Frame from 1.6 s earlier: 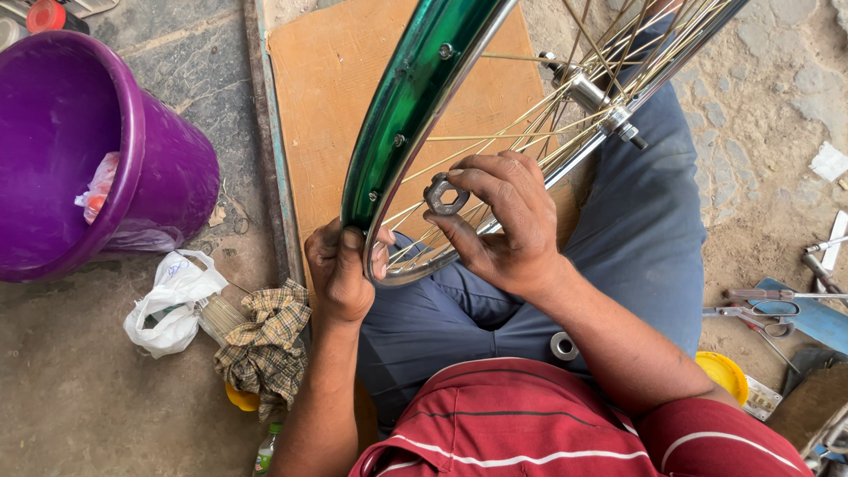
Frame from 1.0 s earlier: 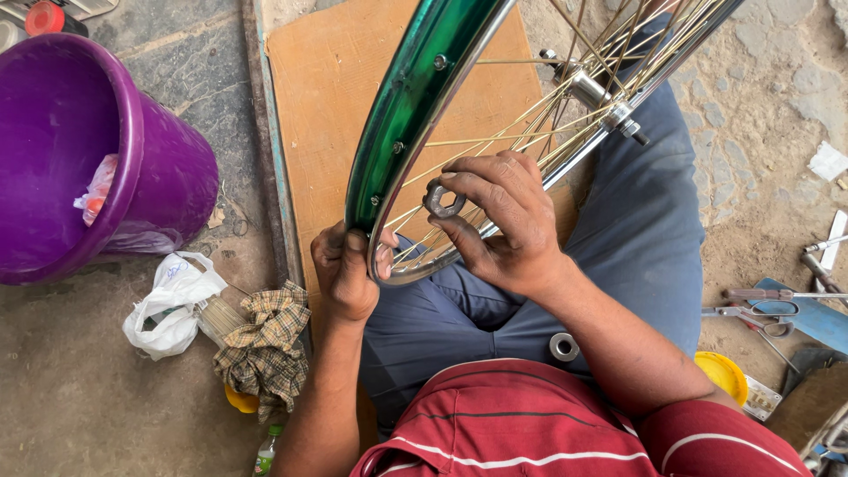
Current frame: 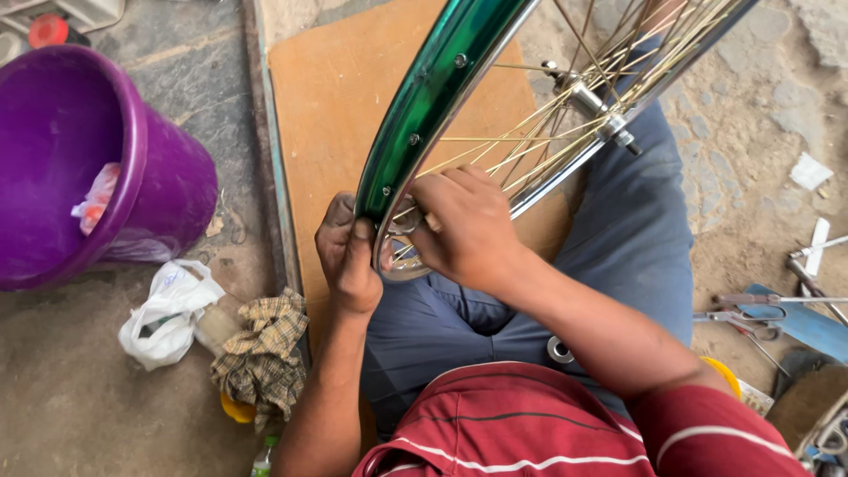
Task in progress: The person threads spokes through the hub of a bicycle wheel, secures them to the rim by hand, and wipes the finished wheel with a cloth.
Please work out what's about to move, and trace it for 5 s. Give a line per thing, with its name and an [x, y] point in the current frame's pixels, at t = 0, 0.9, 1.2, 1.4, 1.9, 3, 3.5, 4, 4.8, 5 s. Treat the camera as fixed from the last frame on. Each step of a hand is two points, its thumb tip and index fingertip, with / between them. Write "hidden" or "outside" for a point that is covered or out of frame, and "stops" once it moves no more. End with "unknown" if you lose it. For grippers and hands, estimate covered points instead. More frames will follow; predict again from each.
green-rimmed bicycle wheel: [584, 101] [611, 91] [596, 86] [588, 97] [573, 117] [585, 98] [582, 111] [575, 106] [568, 107] [565, 118]
round metal spoke wrench: [408, 219] [425, 218] [429, 226] [416, 218] [412, 198] [443, 167] [412, 189] [389, 181] [401, 186] [392, 188]
left hand: [358, 223]/[378, 214] [389, 224]/[393, 192] [386, 219]/[385, 184] [375, 218]/[383, 180] [361, 197]/[341, 150] [416, 254]/[384, 218] [384, 233]/[363, 186] [375, 224]/[355, 176] [371, 231]/[357, 185] [366, 228]/[355, 179]
right hand: [413, 225]/[407, 192] [426, 223]/[432, 193] [411, 204]/[434, 200] [431, 260]/[424, 212] [409, 233]/[415, 189] [441, 208]/[450, 161] [409, 206]/[400, 171] [394, 216]/[393, 155] [402, 194]/[394, 164] [412, 222]/[396, 173]

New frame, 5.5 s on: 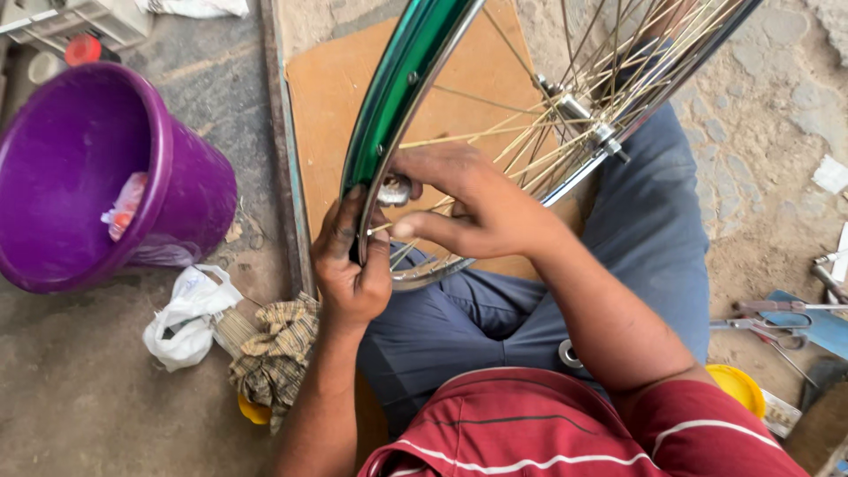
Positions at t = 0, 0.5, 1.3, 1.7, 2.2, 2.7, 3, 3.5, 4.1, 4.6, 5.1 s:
green-rimmed bicycle wheel: [572, 111] [566, 113] [576, 114] [570, 113] [573, 109] [567, 106] [555, 113] [546, 119] [550, 124] [544, 121] [533, 127]
round metal spoke wrench: [394, 192] [377, 189] [400, 190] [400, 205] [406, 209] [393, 197] [438, 204] [438, 193] [438, 198] stops
beige plaid cloth: [278, 354] [278, 354] [278, 354] [278, 354] [278, 354] [278, 354] [278, 354] [278, 354] [278, 354] [270, 351] [308, 258]
left hand: [376, 227]/[362, 185] [368, 236]/[356, 191] [381, 236]/[369, 195] [386, 240]/[369, 202] [384, 243]/[367, 206] [397, 254]/[358, 217] [371, 242]/[352, 207] [414, 209]/[321, 186] [286, 269]/[247, 251] [231, 340]/[237, 362] [382, 245]/[307, 208]
right hand: [400, 239]/[385, 171] [377, 224]/[376, 170] [394, 219]/[403, 179] [415, 220]/[405, 203] [417, 243]/[429, 212] [400, 220]/[397, 192] [434, 224]/[440, 198] [447, 202]/[443, 188] [447, 214]/[444, 199] [448, 217]/[447, 197] [440, 218]/[441, 200]

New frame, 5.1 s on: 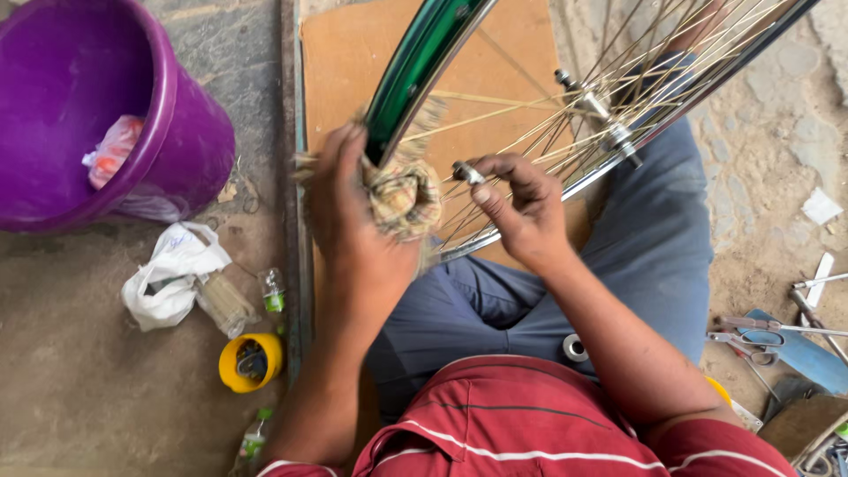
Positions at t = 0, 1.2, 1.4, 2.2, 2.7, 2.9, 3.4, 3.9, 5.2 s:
round metal spoke wrench: [468, 174] [457, 181] [460, 184] [451, 178] [446, 175] [449, 180] [394, 186] [415, 188] [439, 214]
beige plaid cloth: [391, 199] [380, 256] [334, 292] [399, 129] [286, 237] [317, 321] [309, 286] stops
left hand: [416, 211]/[354, 156] [361, 294]/[384, 253] [283, 292]/[299, 247] [458, 202]/[483, 157] [285, 263]/[280, 214] [338, 287]/[314, 222] [381, 223]/[381, 182] [396, 224]/[393, 184] [423, 250]/[424, 213]
right hand: [472, 193]/[474, 175] [457, 207]/[461, 185] [457, 210]/[466, 169] [451, 216]/[454, 179] [444, 199]/[447, 170] [448, 202]/[454, 170] [409, 182]/[401, 173] [419, 225]/[420, 175] [434, 228]/[431, 202]

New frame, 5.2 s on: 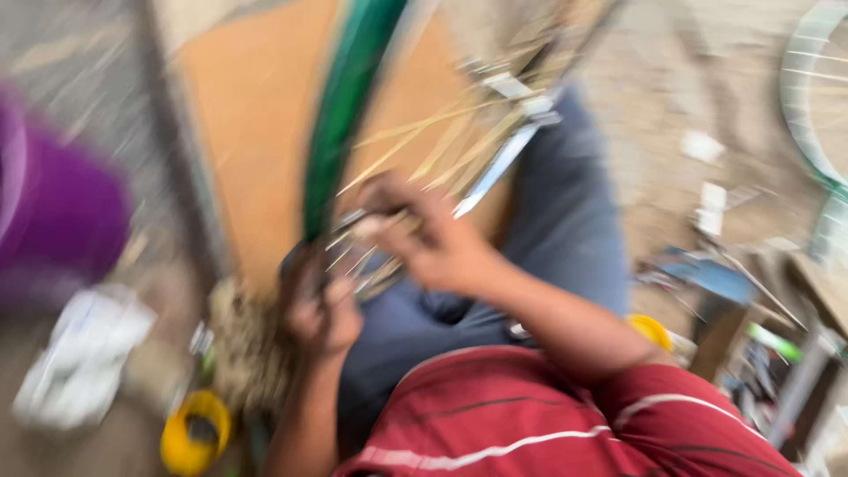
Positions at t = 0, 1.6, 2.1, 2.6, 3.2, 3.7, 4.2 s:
green-rimmed bicycle wheel: [510, 90] [454, 48] [447, 53] [474, 35] [522, 70] [509, 82] [508, 58]
round metal spoke wrench: [364, 227] hidden hidden hidden [397, 193] [320, 190] [351, 168]
left hand: [357, 267]/[349, 228] [450, 229]/[449, 208] [450, 217]/[450, 197] [447, 196]/[444, 176] [346, 204]/[335, 173] [290, 235]/[276, 194] [318, 231]/[300, 178]

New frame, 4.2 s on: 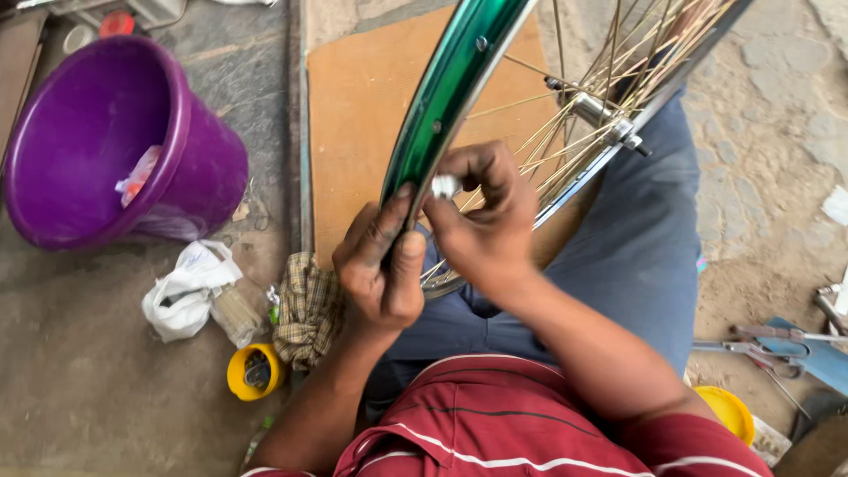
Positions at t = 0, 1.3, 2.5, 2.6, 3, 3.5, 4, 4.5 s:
round metal spoke wrench: [444, 186] [423, 211] [417, 184] [402, 191] [391, 188] [403, 191] stops
left hand: [409, 231]/[403, 187] [392, 252]/[382, 207] [399, 234]/[376, 182] [394, 228]/[374, 176] [381, 225]/[356, 173] [383, 227]/[363, 175] [391, 229]/[372, 176] [386, 227]/[371, 179]
right hand: [411, 199]/[429, 170] [401, 241]/[404, 189] [408, 210]/[401, 182] [405, 181]/[397, 177] [398, 199]/[388, 162] [416, 229]/[415, 186] [403, 204]/[400, 148] [411, 225]/[407, 167]

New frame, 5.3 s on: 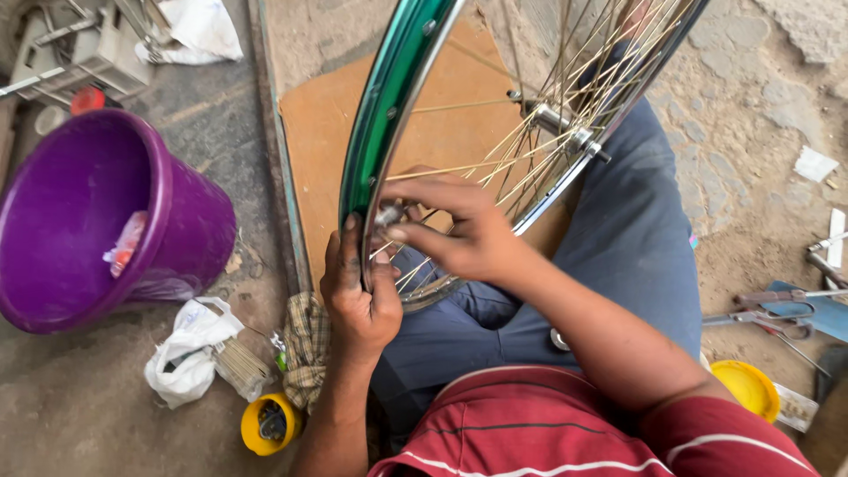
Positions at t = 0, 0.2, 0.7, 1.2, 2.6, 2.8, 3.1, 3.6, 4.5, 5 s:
round metal spoke wrench: [388, 215] [393, 221] [397, 217] [393, 222] [438, 208] [390, 204] [381, 216] [380, 199] [386, 206] [393, 205]
right hand: [403, 245]/[397, 220] [396, 230]/[394, 210] [413, 235]/[404, 203] [397, 247]/[392, 205] [431, 221]/[455, 190] [395, 219]/[392, 184] [379, 183]/[369, 190] [382, 209]/[370, 170] [398, 237]/[384, 192] [385, 228]/[381, 169]

